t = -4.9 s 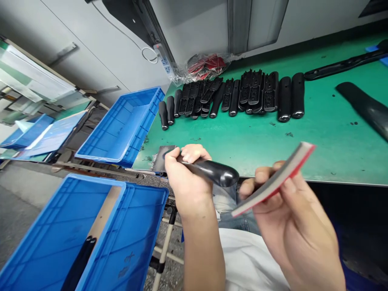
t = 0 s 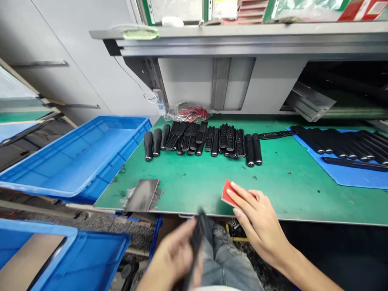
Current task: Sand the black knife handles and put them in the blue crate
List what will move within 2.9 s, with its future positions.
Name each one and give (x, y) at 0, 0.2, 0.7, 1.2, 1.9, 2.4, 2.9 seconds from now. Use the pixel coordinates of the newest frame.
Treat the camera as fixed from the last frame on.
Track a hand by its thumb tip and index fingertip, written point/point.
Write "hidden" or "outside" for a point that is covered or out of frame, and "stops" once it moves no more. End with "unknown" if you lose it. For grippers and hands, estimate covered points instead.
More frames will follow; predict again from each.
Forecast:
red and gray sanding pad: (231, 194) (254, 220) (256, 227) (238, 232) (270, 214) (250, 193) (236, 265)
glossy black knife handle: (195, 249) (178, 241) (194, 206) (195, 206) (181, 216) (192, 234) (198, 216)
left hand: (187, 220)/(193, 205) (173, 200)/(195, 189) (189, 186)/(184, 197) (193, 188)/(188, 199) (182, 197)/(183, 208) (189, 193)/(183, 207) (191, 187)/(184, 206)
right hand: (239, 205)/(229, 188) (261, 214)/(239, 200) (252, 221)/(246, 216) (234, 238)/(236, 221) (243, 238)/(256, 223) (237, 211)/(241, 197) (233, 268)/(239, 251)

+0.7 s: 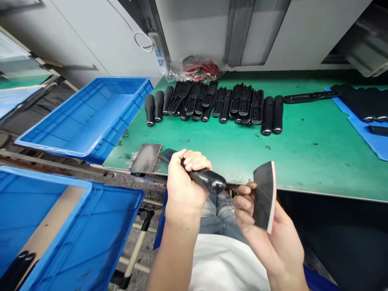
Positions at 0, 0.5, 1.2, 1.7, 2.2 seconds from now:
red and gray sanding pad: (265, 196) (242, 200) (292, 184) (263, 160) (238, 239)
glossy black knife handle: (194, 171) (195, 171) (176, 179) (189, 197) (196, 181)
left hand: (189, 151)/(183, 161) (193, 152)/(187, 163) (178, 160)/(178, 171) (188, 157)/(180, 171) (189, 150)/(180, 170)
right hand: (261, 189)/(254, 185) (237, 205)/(242, 189) (249, 207)/(271, 193) (243, 178)/(251, 164) (234, 239)/(244, 226)

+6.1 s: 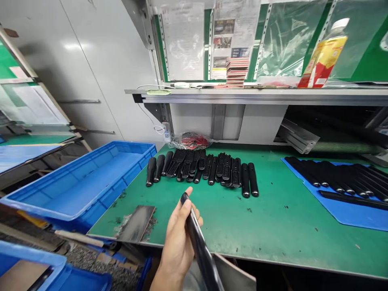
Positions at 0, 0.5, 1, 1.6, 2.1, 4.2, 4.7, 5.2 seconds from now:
red and gray sanding pad: hidden hidden (230, 202) (253, 240) (217, 251) (223, 286) (237, 236) (226, 282)
slim black knife handle: (201, 247) (183, 253) (207, 267) (196, 254) (207, 264) (202, 240) (193, 246) (190, 250)
left hand: (191, 198)/(188, 189) (189, 217)/(198, 211) (210, 249)/(222, 240) (201, 217)/(189, 203) (214, 249)/(217, 236) (194, 214)/(186, 227) (186, 214)/(174, 223) unknown

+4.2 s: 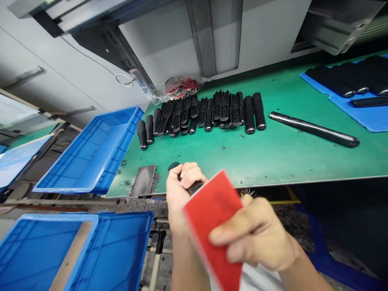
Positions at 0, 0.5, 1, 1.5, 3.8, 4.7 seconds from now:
red and gray sanding pad: (217, 226) (237, 172) (213, 232) (255, 203) (206, 254) hidden
slim black knife handle: (193, 186) (181, 194) (176, 199) (169, 205) (198, 193) (196, 215)
left hand: (187, 162)/(179, 175) (175, 164)/(164, 176) unknown
right hand: (222, 194)/(214, 186) (231, 172)/(229, 161) (223, 215)/(214, 205) (261, 187)/(256, 155) (223, 269)/(196, 252) unknown

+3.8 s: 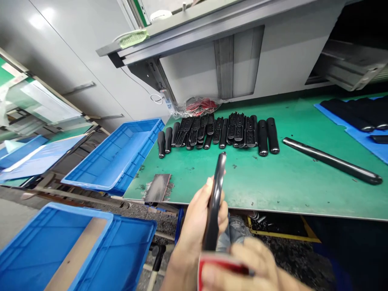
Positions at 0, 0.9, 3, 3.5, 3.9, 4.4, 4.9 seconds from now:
red and gray sanding pad: (221, 268) hidden hidden outside (263, 181) (266, 176) (369, 235)
slim black knife handle: (214, 209) (208, 231) (183, 213) (190, 211) (184, 141) (200, 121) hidden
left hand: (216, 179)/(226, 176) (212, 213)/(213, 204) (166, 175)/(175, 160) (174, 174)/(179, 163) (191, 130)/(185, 127) (220, 112)/(214, 107) (357, 151)/(339, 153)

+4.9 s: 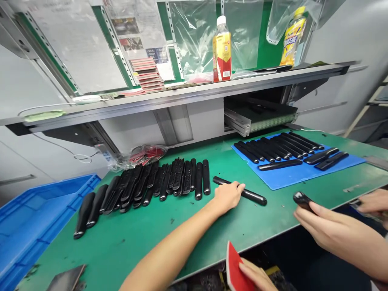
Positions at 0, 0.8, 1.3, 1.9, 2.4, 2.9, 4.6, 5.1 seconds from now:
red and gray sanding pad: (238, 270) (192, 290) (180, 262) (169, 240) (170, 273) (147, 249) hidden (130, 281)
slim black knife handle: (240, 191) (154, 276) outside outside outside outside outside outside
left hand: (244, 185)/(241, 186) (144, 250)/(156, 241) (121, 287)/(149, 277) outside (123, 287)/(131, 266) outside (91, 280)/outside (98, 276)/outside
right hand: (277, 246)/(265, 232) (187, 286)/(184, 252) unknown

